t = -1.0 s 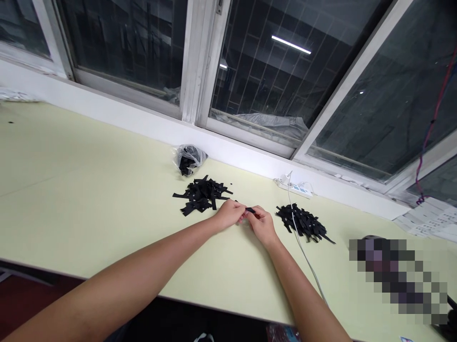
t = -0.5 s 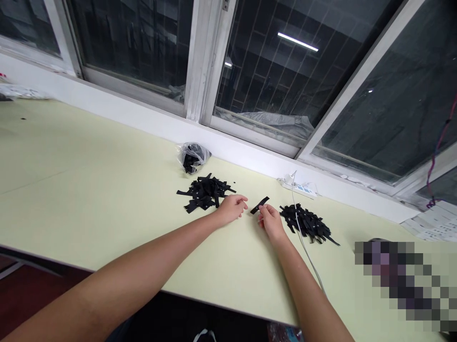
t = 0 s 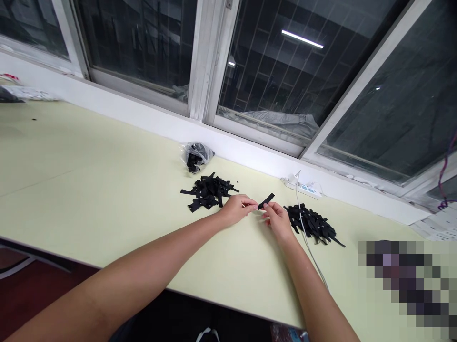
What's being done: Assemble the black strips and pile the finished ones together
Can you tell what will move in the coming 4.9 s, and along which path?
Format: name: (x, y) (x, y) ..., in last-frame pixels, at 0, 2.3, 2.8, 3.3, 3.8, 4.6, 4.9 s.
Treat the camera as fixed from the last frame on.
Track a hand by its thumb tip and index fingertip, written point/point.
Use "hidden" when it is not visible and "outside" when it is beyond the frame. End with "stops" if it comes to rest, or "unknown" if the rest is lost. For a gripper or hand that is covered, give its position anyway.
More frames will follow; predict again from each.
black strip: (266, 201) (254, 207) (252, 208) (251, 201) (252, 204) (256, 210) (255, 209)
left hand: (258, 208)/(259, 208) (249, 208)/(251, 206) (247, 209)/(250, 207) (246, 205)/(248, 202) (246, 204)/(249, 201) (253, 209)/(255, 209) (252, 207)/(254, 206)

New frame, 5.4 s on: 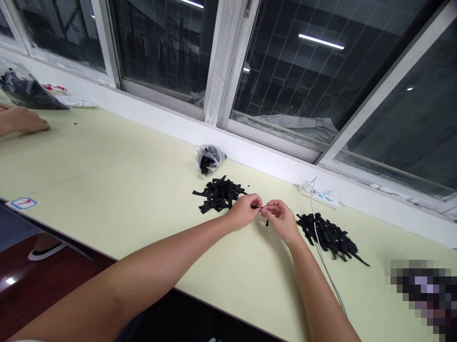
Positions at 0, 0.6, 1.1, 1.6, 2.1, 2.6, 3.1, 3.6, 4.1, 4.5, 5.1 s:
black strip: (264, 211) (262, 205) (263, 204) (326, 209) hidden hidden hidden hidden hidden hidden hidden
black strip: hidden hidden hidden hidden (249, 206) (263, 212) (261, 210) stops
left hand: (259, 210)/(261, 208) (261, 208)/(261, 205) (262, 207)/(262, 205) (248, 193)/(253, 193) (249, 208)/(246, 209) (258, 207)/(258, 208) (261, 209)/(258, 209) (263, 212)/(261, 213) (256, 200)/(257, 199) (257, 213)/(264, 214) (253, 210)/(259, 217)
right hand: (263, 209)/(268, 206) (265, 208)/(270, 205) (267, 207)/(273, 203) (323, 211)/(324, 211) (321, 216)/(322, 213) (258, 214)/(255, 205) (260, 213)/(259, 212) (264, 209)/(263, 212) (266, 208)/(265, 213) (263, 209)/(259, 214) (260, 213)/(252, 214)

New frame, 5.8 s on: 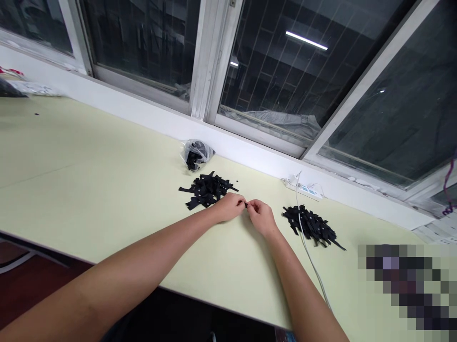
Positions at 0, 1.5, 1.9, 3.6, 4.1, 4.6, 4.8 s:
right hand: (249, 206)/(246, 208) (284, 208)/(278, 205) (283, 208)/(274, 202) unknown

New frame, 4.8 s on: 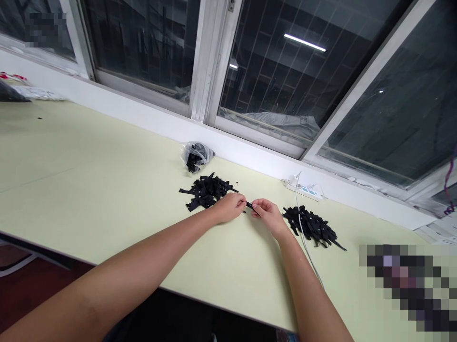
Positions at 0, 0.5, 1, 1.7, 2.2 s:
left hand: (246, 203)/(244, 209) (238, 200)/(246, 197) (245, 201)/(248, 202) (250, 207)/(252, 207) (251, 207)/(250, 207)

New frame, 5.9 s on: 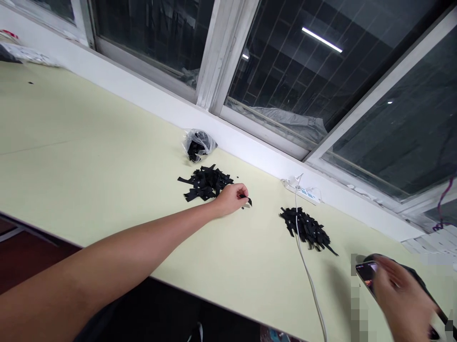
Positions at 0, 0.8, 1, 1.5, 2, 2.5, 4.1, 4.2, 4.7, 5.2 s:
black strip: (248, 199) (245, 191) (245, 194) (246, 190) (245, 192) (256, 209) (289, 198) (300, 202) hidden hidden
left hand: (247, 200)/(246, 198) (244, 189)/(244, 188) (245, 191)/(244, 190) (246, 191)/(244, 189) (245, 193)/(245, 191) (256, 208)/(253, 206) (249, 198)/(249, 196) (248, 198)/(248, 197) stops
right hand: (374, 270)/(373, 262) (248, 211)/(241, 208) (251, 209)/(245, 206) (247, 210)/(243, 209) (246, 210)/(244, 210) (257, 200)/(261, 201) (291, 202)/(290, 201) (301, 207)/(300, 205) (305, 223)/(303, 219) (304, 214)/(296, 204)

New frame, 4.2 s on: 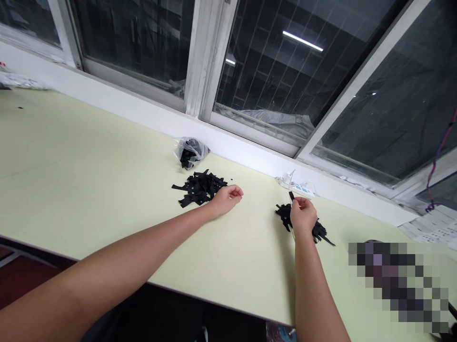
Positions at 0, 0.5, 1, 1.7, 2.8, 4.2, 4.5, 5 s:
left hand: (241, 199)/(242, 198) (242, 199)/(243, 199) (241, 200)/(242, 200) (242, 196)/(228, 194) (241, 196)/(244, 199) (243, 202)/(248, 203) (244, 207)/(248, 208) (243, 205)/(243, 212)
right hand: (295, 202)/(293, 201) (300, 217)/(299, 214) (297, 209)/(289, 199) (268, 203)/(268, 203) (253, 197)/(251, 199) (252, 199)/(251, 197) (243, 207)/(242, 203) (246, 207)/(244, 209)

